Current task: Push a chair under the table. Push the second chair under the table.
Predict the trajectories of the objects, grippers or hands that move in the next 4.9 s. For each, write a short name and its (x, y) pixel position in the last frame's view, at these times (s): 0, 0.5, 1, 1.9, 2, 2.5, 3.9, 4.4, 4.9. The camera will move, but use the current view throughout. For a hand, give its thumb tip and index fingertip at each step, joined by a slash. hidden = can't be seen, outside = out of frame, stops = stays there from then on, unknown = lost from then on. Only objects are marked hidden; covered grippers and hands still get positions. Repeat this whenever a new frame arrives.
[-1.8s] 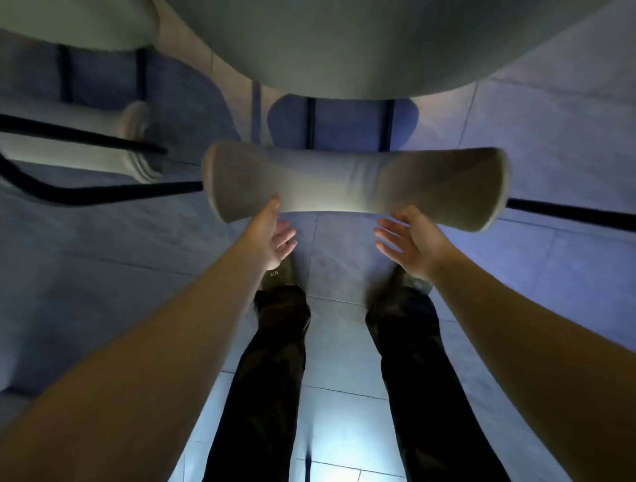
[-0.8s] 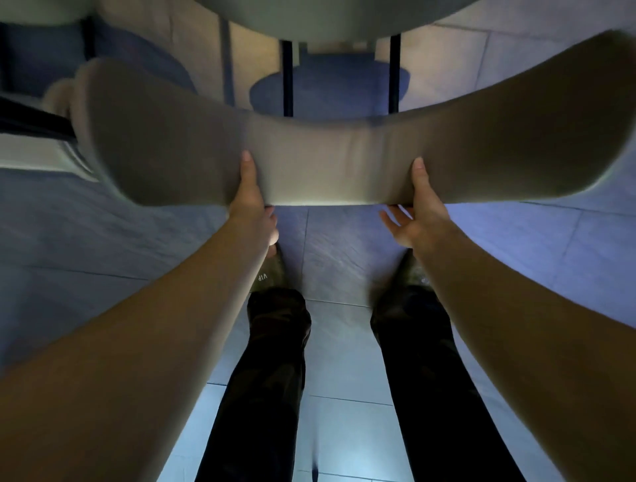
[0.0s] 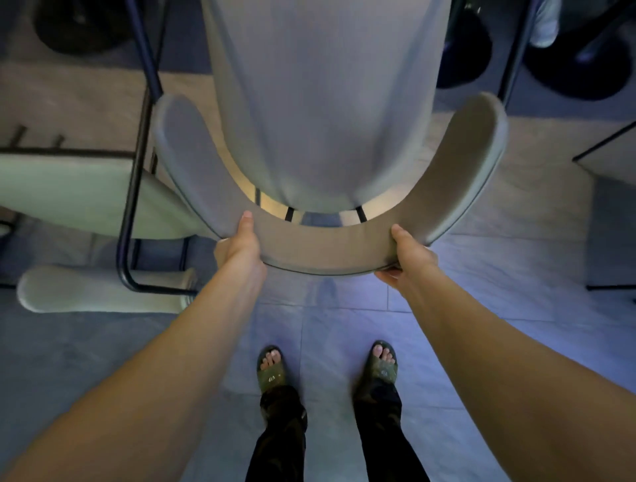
beige padded chair with black metal frame: (326, 134) (355, 105) (366, 60) (378, 16) (377, 17) (379, 16) (353, 50) stops
left hand: (248, 208)/(243, 229) (245, 142)/(234, 158) (262, 76)/(254, 93) outside/(282, 15) outside/(284, 16) outside/(289, 11) outside outside (5, 273)/(30, 298)
right hand: (389, 226)/(399, 244) (401, 201)/(409, 219) (409, 142)/(412, 141) (443, 46)/(439, 33) (442, 47)/(439, 35) (449, 23)/(437, 39) outside outside (94, 282)/(84, 294)

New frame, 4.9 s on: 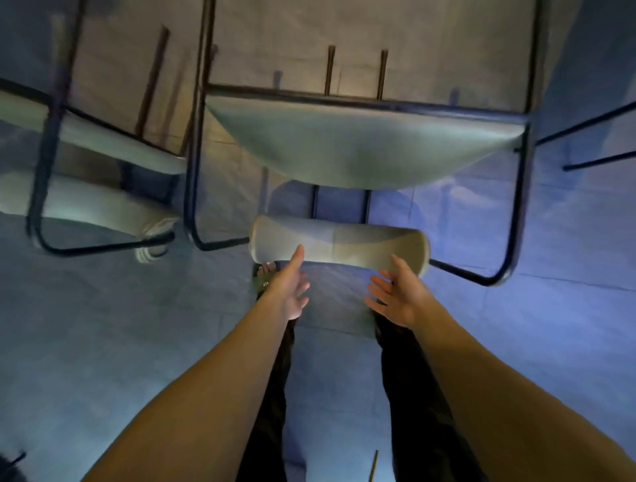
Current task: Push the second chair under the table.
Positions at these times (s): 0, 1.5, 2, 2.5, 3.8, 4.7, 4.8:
beige padded chair with black metal frame: (353, 154) (338, 212) (349, 139) outside outside outside outside
left hand: (304, 246)/(306, 266) (304, 235)/(307, 249) (291, 209)/(295, 228) (272, 124)/(273, 152) outside outside outside
right hand: (386, 259)/(373, 270) (363, 242)/(353, 256) (373, 223)/(363, 236) (400, 155)/(392, 180) outside/(449, 33) outside/(465, 0) outside/(467, 3)

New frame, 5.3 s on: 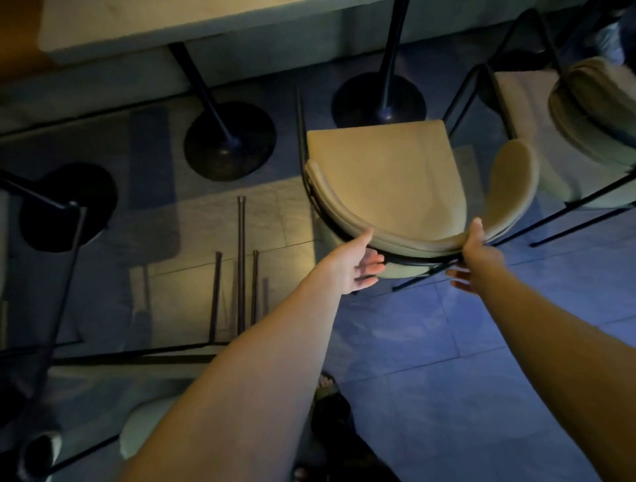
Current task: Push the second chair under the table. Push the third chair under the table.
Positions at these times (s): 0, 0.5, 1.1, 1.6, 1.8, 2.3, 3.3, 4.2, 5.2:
beige padded chair with black metal frame: (134, 370) (134, 370) (134, 370) (134, 370) (134, 370) (189, 415) (133, 402) (40, 333) (87, 215)
left hand: (372, 227)/(378, 252) (155, 352)/(173, 357) (130, 441)/(149, 445) (169, 427)/(186, 434) (175, 422)/(191, 431) (179, 414)/(199, 417) (156, 414)/(176, 427) (97, 363)/(111, 376) (105, 267)/(107, 273)
right hand: (472, 219)/(456, 257) (215, 326)/(207, 340) (202, 414)/(195, 431) (233, 422)/(234, 439) (234, 422)/(239, 438) (237, 410)/(238, 420) (228, 407)/(241, 418) (192, 353)/(204, 361) (183, 263)/(204, 271)

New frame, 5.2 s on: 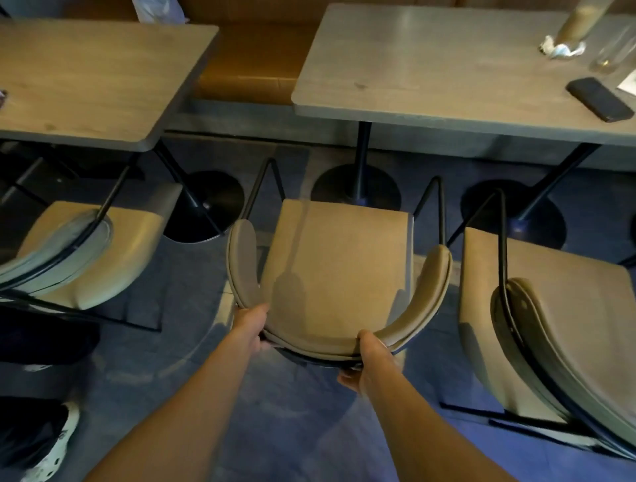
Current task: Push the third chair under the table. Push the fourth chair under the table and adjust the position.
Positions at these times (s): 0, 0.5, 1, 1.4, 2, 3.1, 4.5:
beige padded chair with black metal frame: (552, 333) (552, 333) (552, 333) (552, 333) (552, 333) (552, 333) (525, 302)
beige padded chair with black metal frame: (338, 278) (337, 279) (337, 270) (339, 240) (339, 230) stops
left hand: (274, 306)/(265, 307) (272, 306)/(262, 310) (276, 293)/(268, 296) (288, 252)/(281, 259) (289, 234)/(288, 245) (513, 332)/(524, 351) (534, 298)/(506, 302)
right hand: (354, 336)/(362, 348) (352, 337)/(369, 349) (356, 318)/(363, 334) (364, 272)/(363, 285) (366, 254)/(363, 274) outside outside

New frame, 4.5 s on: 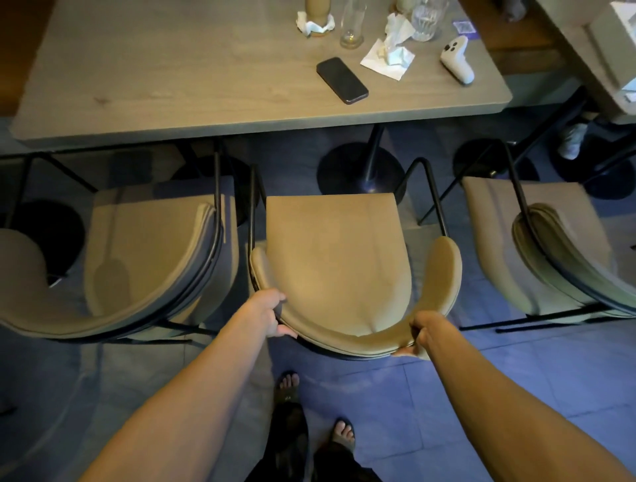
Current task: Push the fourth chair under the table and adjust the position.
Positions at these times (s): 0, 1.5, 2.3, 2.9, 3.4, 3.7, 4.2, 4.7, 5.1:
beige padded chair with black metal frame: (343, 273) (331, 239) (326, 244) (322, 241) (322, 240) (321, 238) (320, 241) (314, 241) (314, 241)
beige padded chair with black metal frame: (144, 260) (136, 263) (134, 259) (135, 258) (134, 258) (133, 258) (132, 258) (282, 208) (282, 208)
left hand: (287, 299)/(278, 303) (184, 236)/(186, 242) (202, 225)/(206, 230) (201, 222)/(207, 230) (198, 222)/(206, 232) (199, 223)/(207, 233) (205, 232)/(202, 241) (281, 255)/(279, 257) (504, 267)/(517, 274)
right hand: (405, 328)/(400, 325) (255, 238)/(278, 236) (236, 251)/(239, 226) (230, 239)/(237, 217) (227, 239)/(238, 222) (228, 237)/(237, 222) (229, 243)/(253, 237) (356, 232)/(355, 242) (606, 243)/(596, 251)

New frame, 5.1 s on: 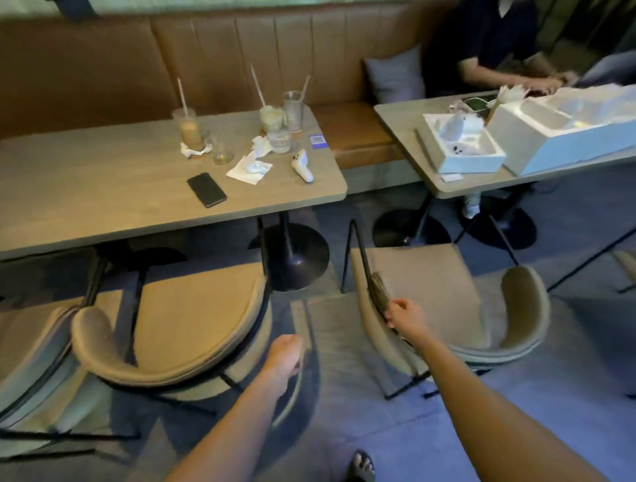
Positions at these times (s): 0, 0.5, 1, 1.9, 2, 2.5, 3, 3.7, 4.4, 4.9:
beige padded chair with black metal frame: (437, 303) (437, 303) (415, 313) (384, 312) (374, 309) (354, 312) (351, 305) (362, 301) stops
beige padded chair with black metal frame: (194, 323) (194, 323) (194, 323) (194, 323) (194, 323) (194, 323) (194, 323) (199, 326) (199, 329) (204, 336)
left hand: (297, 339)/(303, 344) (404, 316)/(398, 323) (422, 301)/(384, 314) (370, 313)/(361, 315) (359, 313)/(351, 315) (328, 317)/(321, 322) (300, 304)/(292, 314) (255, 329)/(240, 322) (263, 317)/(247, 314) (270, 326)/(255, 321)
right hand: (388, 306)/(381, 314) (487, 334)/(483, 336) (508, 349)/(528, 345) (454, 334)/(477, 333) (444, 329)/(468, 326) (418, 329)/(439, 328) (402, 320)/(429, 324) (290, 306)/(302, 303) (295, 301)/(303, 295) (295, 302)/(304, 295)

